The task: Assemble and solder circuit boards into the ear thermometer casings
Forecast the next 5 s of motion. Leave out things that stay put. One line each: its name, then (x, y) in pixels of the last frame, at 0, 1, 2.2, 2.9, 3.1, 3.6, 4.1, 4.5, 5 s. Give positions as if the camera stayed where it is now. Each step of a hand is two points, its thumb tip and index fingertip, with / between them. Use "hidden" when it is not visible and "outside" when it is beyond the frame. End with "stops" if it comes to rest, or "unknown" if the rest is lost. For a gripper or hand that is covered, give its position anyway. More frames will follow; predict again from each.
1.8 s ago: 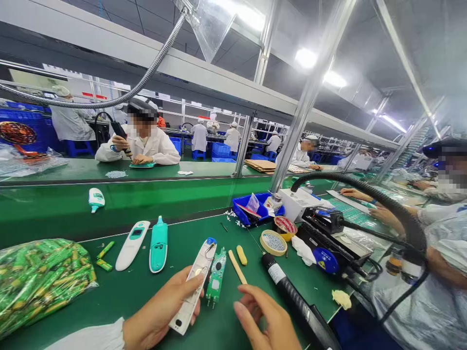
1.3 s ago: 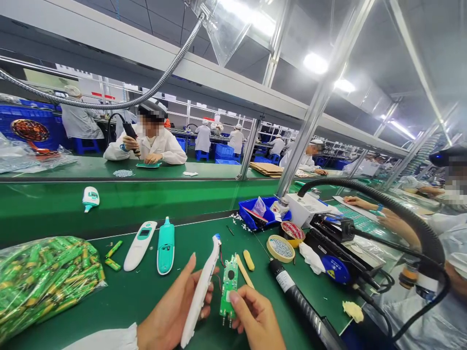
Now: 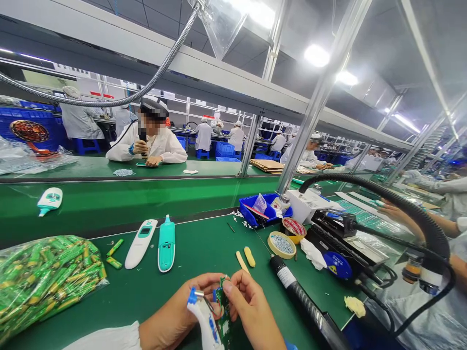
white thermometer casing with blue sensor tip: (207, 326) (218, 329) (222, 330) stops
green circuit board: (223, 309) (219, 291) (229, 280) (240, 298) stops
small display in blue frame: hidden (212, 278) (193, 246) (222, 294) (222, 295) (223, 296) (226, 321) (223, 321) (218, 296)
small white backlight plate: hidden hidden (193, 244) (222, 295) (222, 296) (222, 297) (227, 322) (223, 323) (218, 297)
left hand: (225, 304)/(228, 277) (223, 286)/(225, 265) (189, 238)/(198, 230) (224, 282)/(228, 283) (223, 282)/(227, 283) (223, 282)/(226, 287) (231, 305)/(234, 312) (229, 301)/(230, 312) (222, 282)/(224, 287)
right hand: (225, 278)/(230, 291) (225, 285)/(224, 294) (229, 283)/(231, 294) (235, 293)/(229, 285) (237, 293)/(231, 291) (240, 295)/(230, 294) (236, 306)/(237, 313) (232, 307)/(230, 315) (231, 294)/(226, 292)

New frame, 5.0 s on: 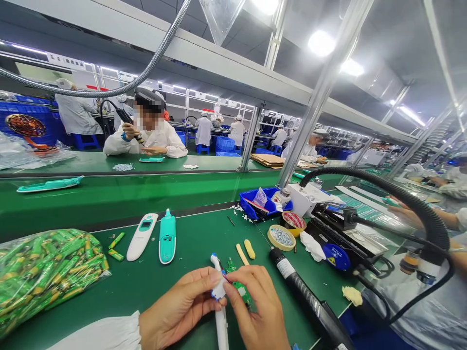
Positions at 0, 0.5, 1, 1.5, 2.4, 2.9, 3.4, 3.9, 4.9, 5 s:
small display in blue frame: (218, 287) (222, 289) (222, 284) (225, 289) (225, 290) (226, 290) (225, 287) (225, 282) (383, 323) (417, 329)
small white backlight plate: (218, 288) (222, 289) (222, 284) (225, 290) (226, 291) (227, 290) (228, 293) (233, 291) outside outside
left hand: (223, 273)/(224, 278) (225, 273)/(227, 279) (221, 269)/(229, 265) (225, 276)/(234, 272) (225, 277)/(231, 273) (225, 277)/(230, 272) (226, 276)/(230, 271) (225, 279)/(226, 267) (374, 300)/(383, 306) (407, 306)/(418, 313)
right hand: (232, 285)/(227, 283) (234, 275)/(228, 283) (271, 273)/(266, 271) (229, 309)/(233, 286) (228, 301)/(231, 284) (227, 300)/(230, 284) (230, 298)/(232, 288) (230, 296)/(230, 286) outside outside

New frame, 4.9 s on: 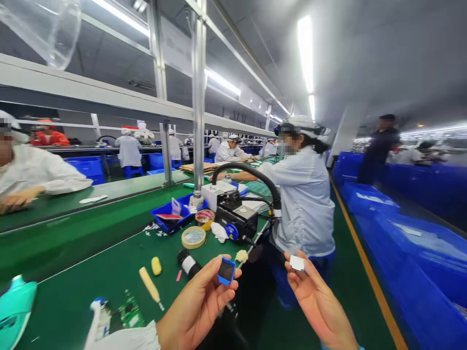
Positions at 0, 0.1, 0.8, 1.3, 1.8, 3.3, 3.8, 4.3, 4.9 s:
small display in blue frame: (226, 271) (245, 262) (288, 238) (278, 233) (280, 235) (179, 258) (104, 295) (74, 322) (56, 329)
small white backlight plate: (297, 262) (302, 259) hidden hidden hidden (281, 236) (238, 250) (114, 292) (51, 322)
left hand: (222, 258)/(228, 259) (241, 250)/(247, 251) (284, 228)/(287, 229) (274, 224)/(275, 225) (274, 225)/(276, 226) (171, 248)/(178, 246) (94, 283)/(109, 274) (65, 310)/(89, 299) (58, 315)/(78, 299)
right hand: (303, 261)/(299, 251) (308, 257)/(303, 248) (290, 232)/(286, 230) (283, 227)/(279, 225) (286, 230)/(282, 229) (280, 237)/(281, 231) unknown

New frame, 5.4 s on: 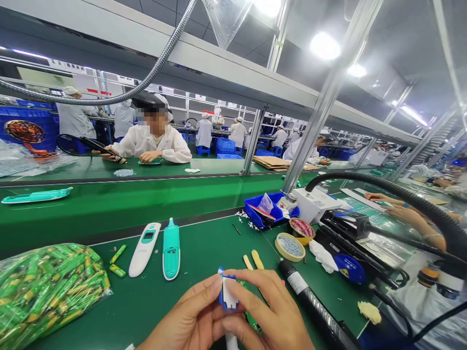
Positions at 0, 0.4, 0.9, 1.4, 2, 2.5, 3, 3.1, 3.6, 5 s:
white thermometer casing with blue sensor tip: (231, 338) (231, 338) (231, 338) (231, 338) (231, 338) (231, 338) (231, 338) (231, 338) (208, 342) (218, 331)
green circuit board: (250, 311) (250, 311) (250, 311) (250, 311) (250, 311) (250, 311) (247, 303) (246, 302) (220, 305) (234, 293)
small display in blue frame: (229, 294) (228, 296) (227, 300) (230, 311) (232, 316) (231, 318) (212, 271) (207, 264) (221, 279) (219, 285)
small white backlight plate: (230, 294) (229, 295) (227, 300) (230, 311) (232, 317) (231, 319) (212, 271) (207, 264) (221, 280) hidden
small pink connector strip: (285, 286) (285, 286) (285, 284) (266, 290) (237, 300) (233, 300) hidden hidden hidden hidden
left hand: (225, 280)/(233, 273) (227, 283)/(233, 278) (226, 288)/(230, 284) (230, 293)/(237, 294) (234, 296)/(239, 298) (234, 299)/(244, 303) (206, 264)/(214, 257) (201, 258)/(209, 250) (217, 282)/(221, 261) (218, 288)/(223, 268)
right hand: (233, 310)/(228, 283) (235, 307)/(227, 298) (286, 283)/(285, 287) (279, 288)/(273, 296) (254, 302)/(245, 314) (246, 300)/(240, 297) (250, 322)/(255, 309) (251, 316)/(255, 308) (238, 321)/(238, 300) (248, 310)/(248, 290)

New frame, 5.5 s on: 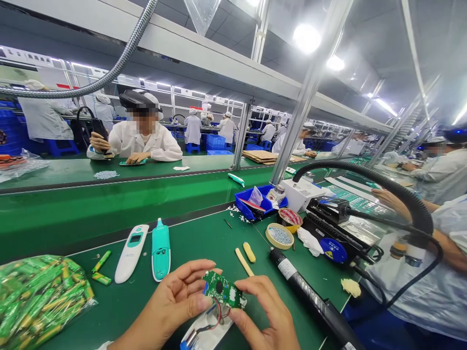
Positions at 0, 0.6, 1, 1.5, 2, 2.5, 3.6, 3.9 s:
white thermometer casing with blue sensor tip: (209, 329) (211, 333) (223, 327) (206, 291) (202, 292) stops
green circuit board: (223, 291) (219, 290) (225, 281) (231, 278) (231, 278) (229, 276) (222, 275) (222, 275)
small display in blue frame: (208, 287) (208, 285) (219, 283) (226, 282) (227, 284) (225, 280) (224, 276) (224, 275)
left hand: (211, 297)/(213, 266) (216, 298)/(217, 271) (219, 296)/(230, 268) (225, 288)/(241, 269) (227, 284)/(241, 271) (226, 282)/(235, 266) (228, 262)/(230, 268) (228, 262)/(230, 264)
right hand: (235, 306)/(236, 286) (227, 313)/(222, 290) (234, 284)/(227, 273) (233, 277)/(228, 274) (231, 277)/(234, 268) (227, 268)/(236, 264) (229, 275)/(235, 268) (229, 273)/(236, 267)

